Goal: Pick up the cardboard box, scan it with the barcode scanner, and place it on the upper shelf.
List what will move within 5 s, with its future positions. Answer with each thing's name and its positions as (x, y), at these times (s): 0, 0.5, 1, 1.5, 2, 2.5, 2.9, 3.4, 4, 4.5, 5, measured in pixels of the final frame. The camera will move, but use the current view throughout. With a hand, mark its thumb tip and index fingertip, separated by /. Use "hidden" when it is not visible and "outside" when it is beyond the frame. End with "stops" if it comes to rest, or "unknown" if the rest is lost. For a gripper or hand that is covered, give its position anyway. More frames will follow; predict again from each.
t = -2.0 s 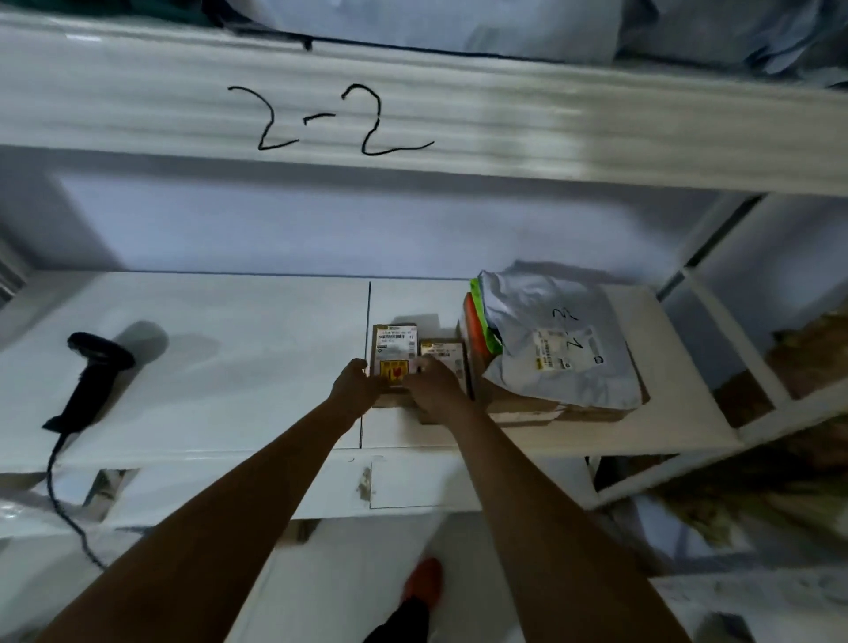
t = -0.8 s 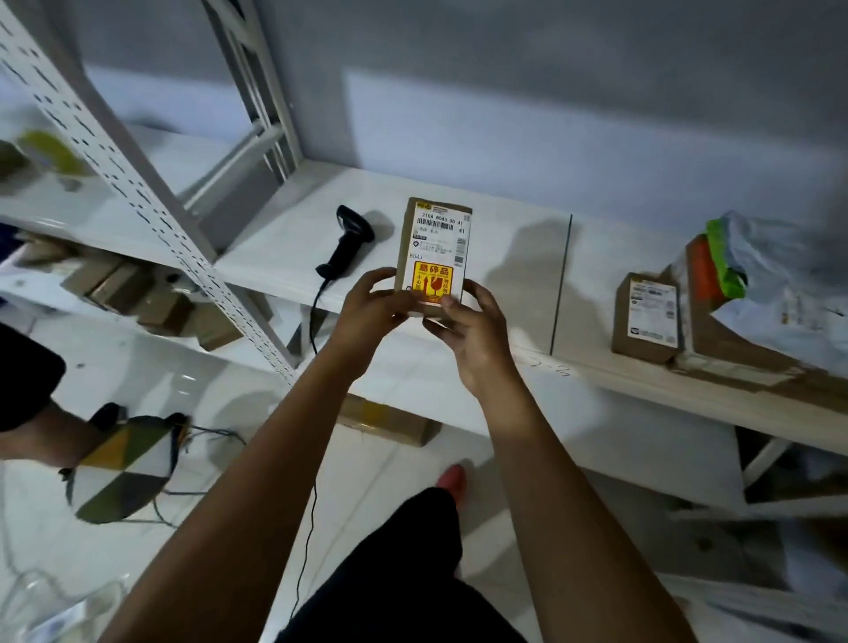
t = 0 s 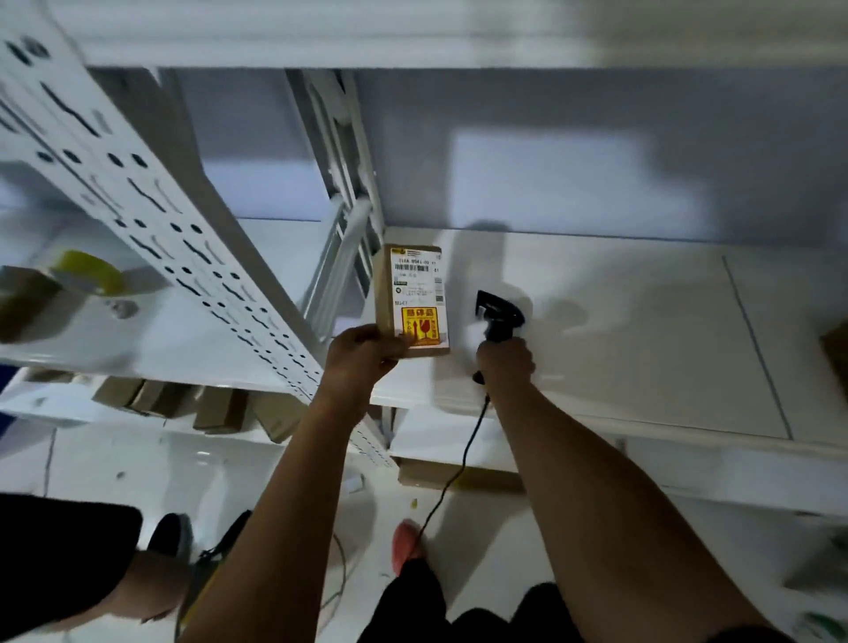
cardboard box with yellow fragile sticker: (413, 300) (411, 257) (413, 265) (387, 261) (381, 255) (380, 254) (379, 261) (384, 268) (383, 272) (389, 274) (391, 276)
black barcode scanner: (498, 326) (467, 333) (485, 333) (528, 361) (534, 357) (533, 355) (533, 365) (535, 374) stops
left hand: (407, 345)/(405, 333) (405, 309)/(394, 283) (415, 322)/(388, 290) (397, 319)/(366, 297) (395, 310)/(359, 281) (390, 307)/(356, 279) (388, 314)/(355, 284) (390, 324)/(359, 293) (391, 325)/(358, 294) (394, 329)/(366, 301) (401, 329)/(368, 296)
right hand: (488, 345)/(505, 350) (440, 343)/(446, 337) (458, 335)/(460, 342) (499, 362)/(505, 369) (504, 361)/(506, 363) (501, 359)/(506, 359) (501, 367)/(504, 369) (504, 378)/(506, 381) stops

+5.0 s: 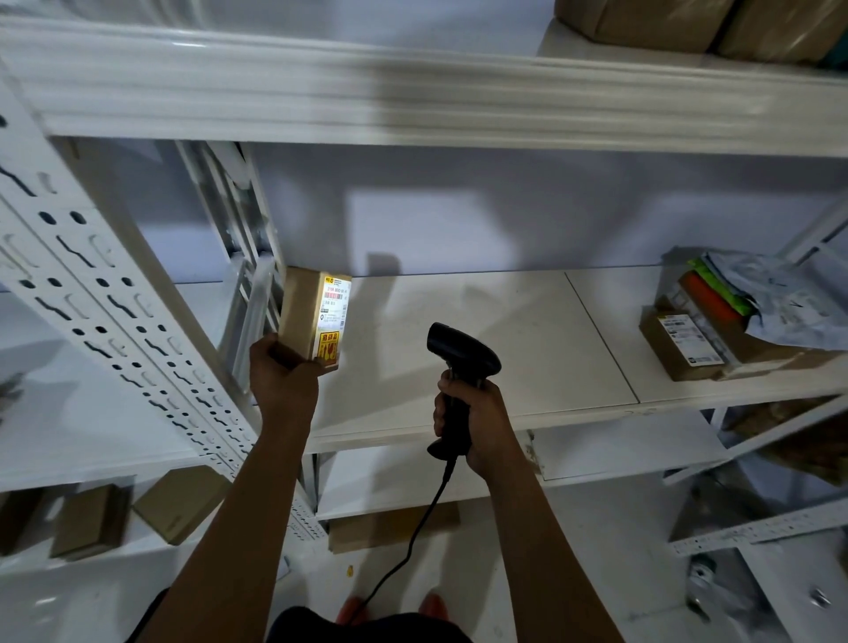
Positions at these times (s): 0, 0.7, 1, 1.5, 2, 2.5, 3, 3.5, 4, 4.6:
cardboard box with yellow fragile sticker: (315, 318) (329, 318) (344, 317) (365, 323) (365, 324) (357, 326) (332, 339) (319, 346) (399, 313) (682, 268)
black barcode scanner: (461, 381) (463, 382) (461, 380) (465, 377) (465, 377) (459, 377) (419, 381) (383, 370) stops
left hand: (332, 366)/(294, 340) (341, 368)/(310, 341) (356, 369)/(321, 340) (372, 374)/(336, 341) (375, 373)/(336, 339) (367, 373)/(330, 342) (342, 382)/(320, 362) (324, 374)/(314, 373) (395, 343)/(394, 336) (661, 309)/(653, 295)
right hand: (437, 388)/(440, 389) (438, 388)/(443, 390) (437, 387)/(441, 389) (442, 384)/(445, 385) (441, 383)/(445, 387) (436, 385)/(440, 387) (406, 395)/(406, 388) (381, 373)/(391, 377) (422, 333)/(418, 325) (695, 311)/(699, 286)

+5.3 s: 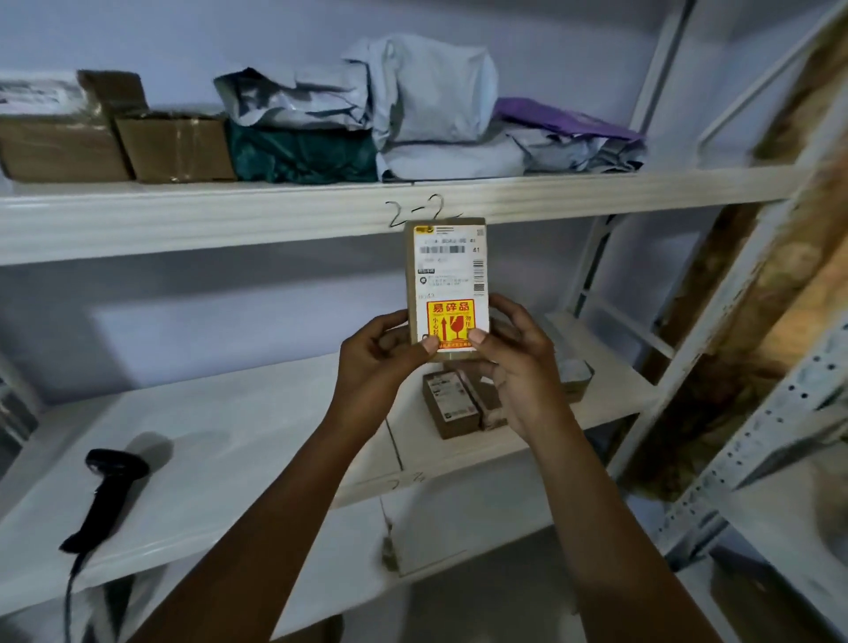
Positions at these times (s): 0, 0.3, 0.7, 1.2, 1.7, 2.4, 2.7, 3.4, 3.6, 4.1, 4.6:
cardboard box with yellow fragile sticker: (448, 286) (521, 257) (589, 132) (536, 42) (508, 91) (506, 84) (532, 83) hidden hidden hidden hidden
cardboard box with white label: (450, 402) (450, 402) (450, 402) (450, 402) (450, 402) (450, 402) (450, 402) (449, 393) (444, 395) (411, 408) (269, 430)
left hand: (432, 343)/(417, 317) (520, 322)/(483, 292) (590, 190)/(549, 157) (517, 40)/(480, 61) (501, 92)/(461, 89) (512, 83)/(477, 58) (527, 111)/(524, 106) (459, 404)/(442, 406) (456, 401)/(442, 420) (431, 420)/(423, 425) (271, 445)/(270, 452)
right hand: (471, 338)/(479, 303) (557, 303)/(557, 263) (612, 184)/(605, 159) (556, 3)/(553, 40) (531, 58)/(527, 89) (515, 54)/(513, 62) (558, 60)/(555, 66) (473, 413)/(472, 405) (464, 410)/(470, 398) (440, 412)/(437, 420) (286, 444)/(279, 448)

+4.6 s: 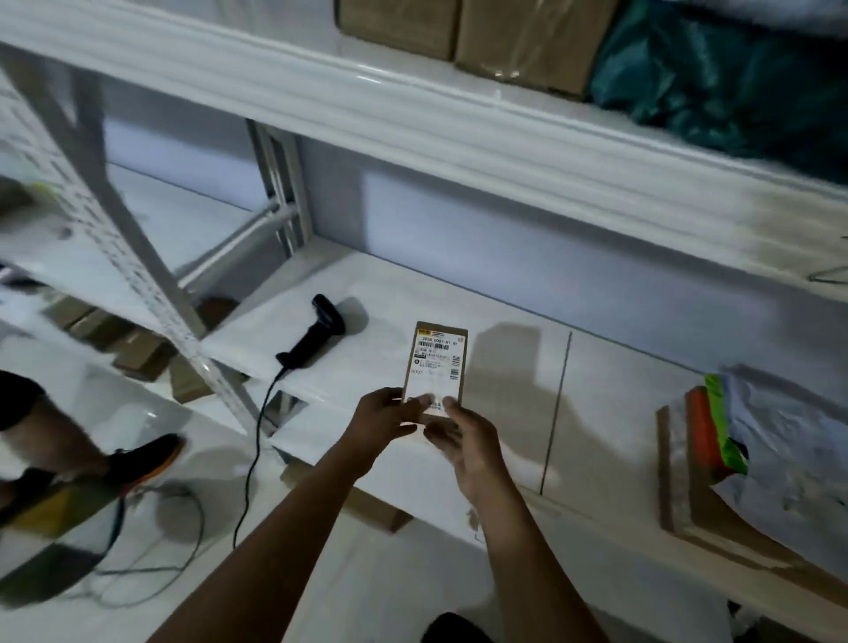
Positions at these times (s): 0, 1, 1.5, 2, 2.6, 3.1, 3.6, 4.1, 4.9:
cardboard box with white label: (436, 370) (310, 297) (236, 302) (231, 306) (242, 306) (261, 315) (263, 318) (270, 325) (283, 343)
black barcode scanner: (314, 334) (233, 285) (122, 320) (124, 322) (143, 314) (155, 311) (159, 317) (236, 310) (277, 341)
left hand: (429, 398)/(426, 400) (247, 295)/(242, 299) (149, 327)/(140, 335) (147, 330)/(135, 344) (163, 320)/(151, 330) (174, 315)/(161, 328) (178, 320)/(158, 334) (235, 335)/(235, 316) (275, 360)/(274, 342)
right hand: (443, 404)/(435, 400) (307, 323)/(312, 325) (233, 332)/(249, 337) (230, 341)/(241, 341) (241, 341)/(254, 337) (255, 351)/(274, 341) (259, 355)/(275, 343) (266, 360)/(279, 351) (277, 370)/(284, 372)

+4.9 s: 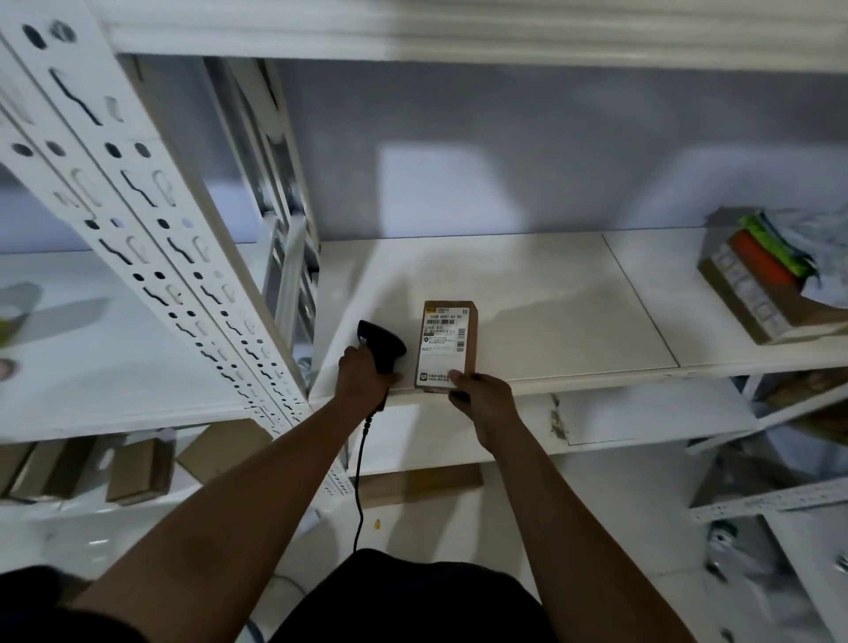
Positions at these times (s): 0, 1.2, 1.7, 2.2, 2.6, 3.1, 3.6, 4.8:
cardboard box with white label: (447, 346) (471, 321) (480, 304) (491, 305) (548, 291) (704, 315) outside outside
black barcode scanner: (379, 358) (407, 305) (411, 296) (418, 289) (415, 303) stops
left hand: (401, 375)/(373, 362) (431, 307)/(415, 299) (431, 296)/(418, 293) (446, 297)/(433, 287) (532, 310)/(524, 321) (678, 337)/(659, 337) outside/(838, 376) outside
right hand: (447, 376)/(450, 375) (473, 349)/(475, 349) (480, 330)/(481, 336) (495, 332)/(494, 331) (553, 322)/(546, 317) (700, 356)/(695, 344) outside outside

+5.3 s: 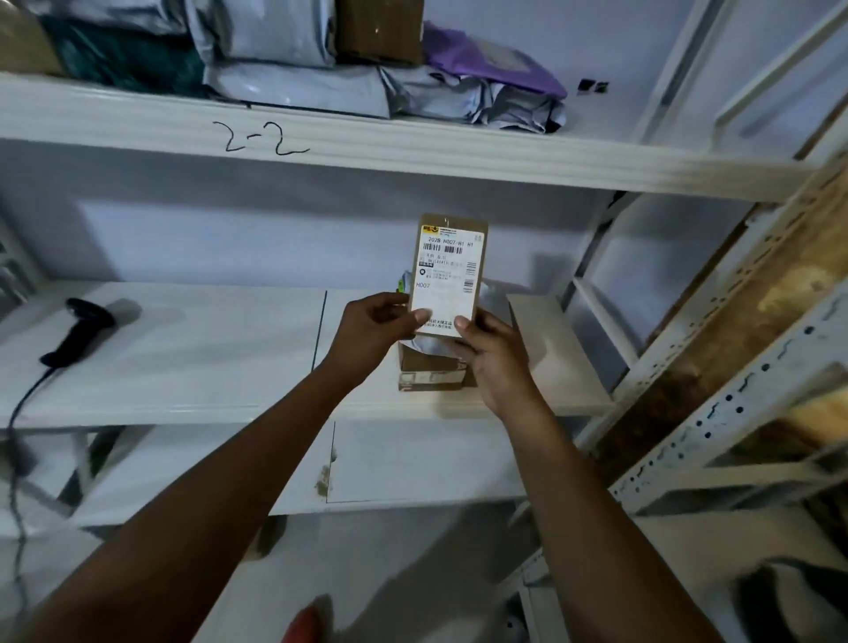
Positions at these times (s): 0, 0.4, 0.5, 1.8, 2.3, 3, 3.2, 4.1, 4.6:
cardboard box with white label: (448, 276) (461, 198) (464, 148) outside outside (470, 22) (461, 22) (454, 19) (448, 17)
purple mailer bag: (490, 61) (490, 61) (490, 61) (471, 42) (565, 23) (516, 18) (503, 28) (497, 47) (484, 57)
left hand: (422, 315)/(415, 303) (430, 247)/(416, 229) (429, 205)/(416, 189) outside outside (500, 11)/(478, 23) (490, 11)/(468, 12) (457, 19)/(452, 22) (467, 22)/(454, 11)
right hand: (455, 324)/(452, 307) (468, 260)/(467, 235) (472, 219)/(469, 195) (484, 69)/(507, 71) (588, 18)/(579, 27) (526, 23)/(520, 34) (507, 54)/(491, 62) (507, 91)/(496, 97) (487, 60)/(494, 59)

